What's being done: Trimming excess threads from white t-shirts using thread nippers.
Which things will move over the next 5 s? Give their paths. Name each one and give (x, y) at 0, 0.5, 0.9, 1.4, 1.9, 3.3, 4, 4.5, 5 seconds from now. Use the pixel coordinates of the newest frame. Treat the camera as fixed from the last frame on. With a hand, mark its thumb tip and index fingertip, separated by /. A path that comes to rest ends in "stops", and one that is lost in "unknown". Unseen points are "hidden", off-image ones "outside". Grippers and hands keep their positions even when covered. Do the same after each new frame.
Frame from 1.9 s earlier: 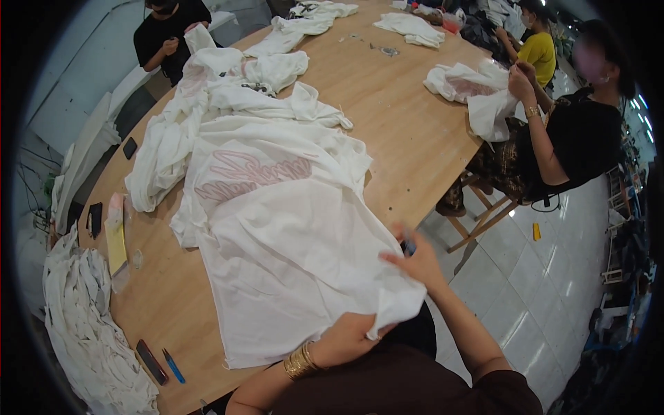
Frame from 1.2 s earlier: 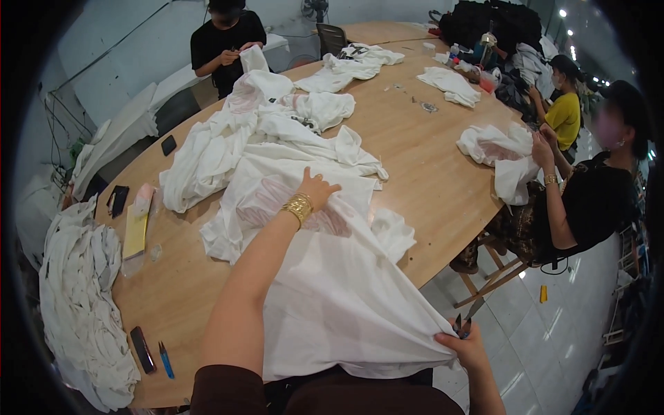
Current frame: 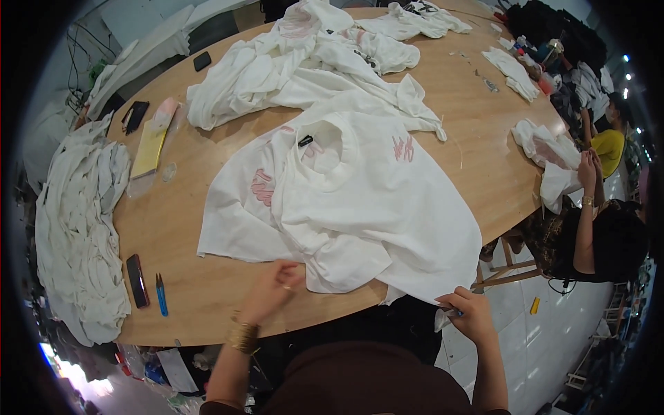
white t-shirt with pink lettering: (348, 202) (341, 210) (348, 212) (360, 205) (341, 197) (407, 199) (406, 193) (388, 195) (354, 197)
blue-handled thread nippers: (454, 311) (464, 312) (458, 314) (493, 309) (505, 239) (521, 135) (523, 118) (453, 153) (407, 267)
left hand: (297, 277)/(291, 270) (235, 258)/(241, 248) (289, 304)/(288, 292) (291, 236)/(288, 221) (242, 214)/(241, 214) (208, 172)/(212, 180) (213, 183)/(216, 190) (377, 235)/(379, 218) unknown
right hand: (444, 308)/(442, 303) (459, 306)/(454, 297) (447, 309)/(443, 298) (474, 296)/(476, 278) (496, 237)/(496, 225) (504, 140)/(504, 142) (499, 125)/(506, 135) (435, 164)/(442, 160) (384, 271)/(392, 248)

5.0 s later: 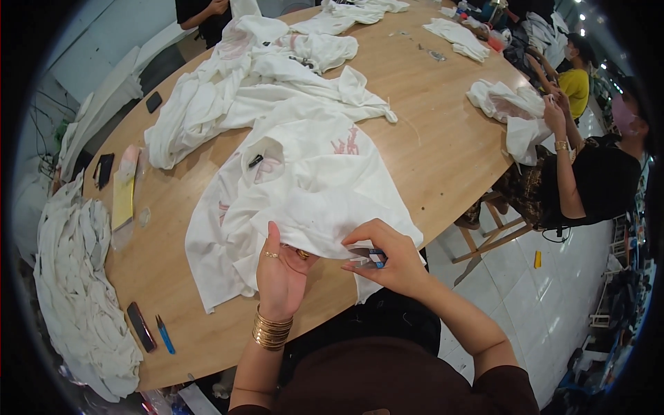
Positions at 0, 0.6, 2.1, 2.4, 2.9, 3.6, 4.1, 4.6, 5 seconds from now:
white t-shirt with pink lettering: (301, 202) (307, 205) (311, 220) (313, 222) (317, 220) (322, 217) stops
blue-handled thread nippers: (370, 257) (492, 206) (378, 250) (370, 254) (378, 278) (369, 267) (379, 272) (371, 306) (368, 305)
right hand: (350, 266)/(350, 243) (485, 206)/(483, 197) (355, 253)/(355, 261) (346, 259)/(347, 264) (351, 288)/(351, 280) (343, 282)/(347, 288) (359, 287)/(369, 271) (376, 316)/(380, 308) (374, 314)/(380, 305)

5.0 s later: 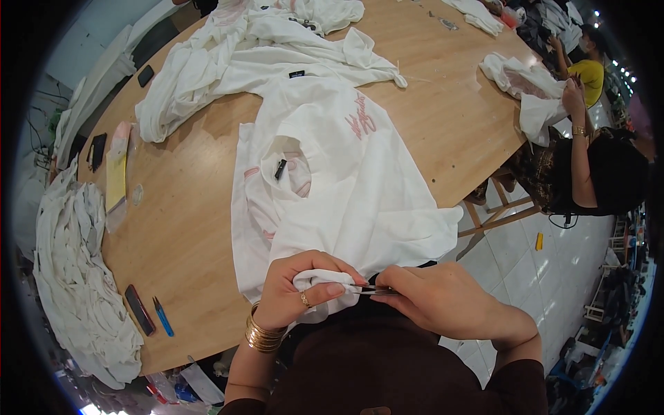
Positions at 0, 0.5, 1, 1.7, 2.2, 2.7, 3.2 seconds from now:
blue-handled thread nippers: (378, 290) (369, 286) (370, 282) (372, 278) (387, 279) (368, 285) (401, 277)
right hand: (384, 301)/(391, 290) (378, 289)/(382, 293) (381, 286)/(392, 290) (380, 284)/(393, 284) (375, 288)/(383, 283) (376, 282)/(383, 304) (369, 288)/(366, 268)

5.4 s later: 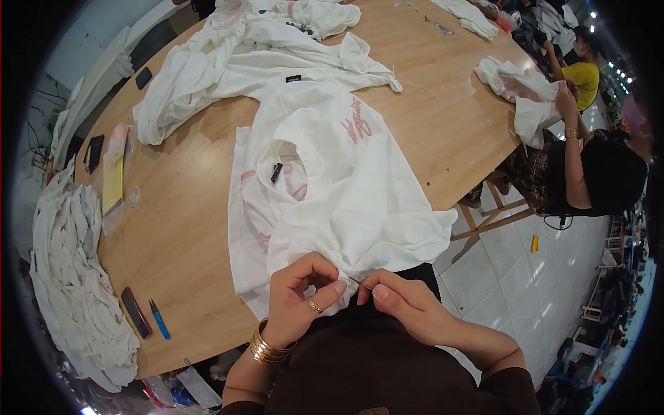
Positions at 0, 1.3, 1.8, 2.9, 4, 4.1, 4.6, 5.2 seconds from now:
right hand: (376, 288)/(365, 296) (374, 285)/(369, 298) (375, 286)/(374, 293) (374, 283)/(371, 286) stops

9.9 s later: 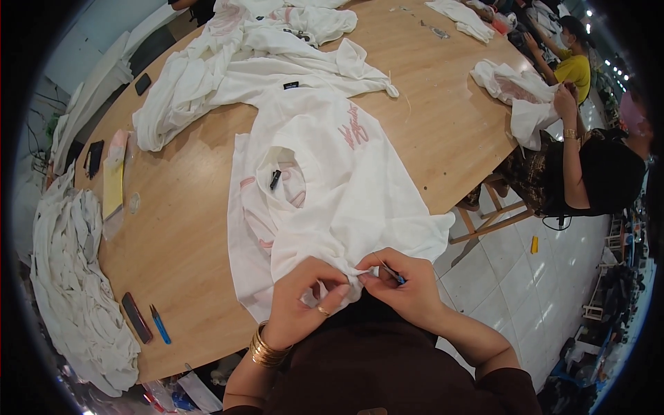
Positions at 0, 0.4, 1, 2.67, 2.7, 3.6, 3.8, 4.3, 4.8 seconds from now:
blue-handled thread nippers: (393, 274) (398, 280) (398, 276) (406, 277) (406, 277) (388, 283) stops
left hand: (342, 290)/(338, 281) (310, 279)/(311, 282) (314, 310)/(329, 284) (348, 283)/(333, 259) (349, 283)/(335, 258) (354, 283)/(341, 258) (354, 282)/(341, 259) (353, 283)/(339, 257) (356, 287)/(344, 267)
right hand: (361, 282)/(363, 265) (366, 280)/(364, 269) (365, 279)/(370, 268) (371, 280)/(377, 269) (373, 280)/(378, 270) (388, 291)/(396, 273) (388, 290)/(398, 274) (385, 290)/(392, 274) (373, 291)/(381, 291)

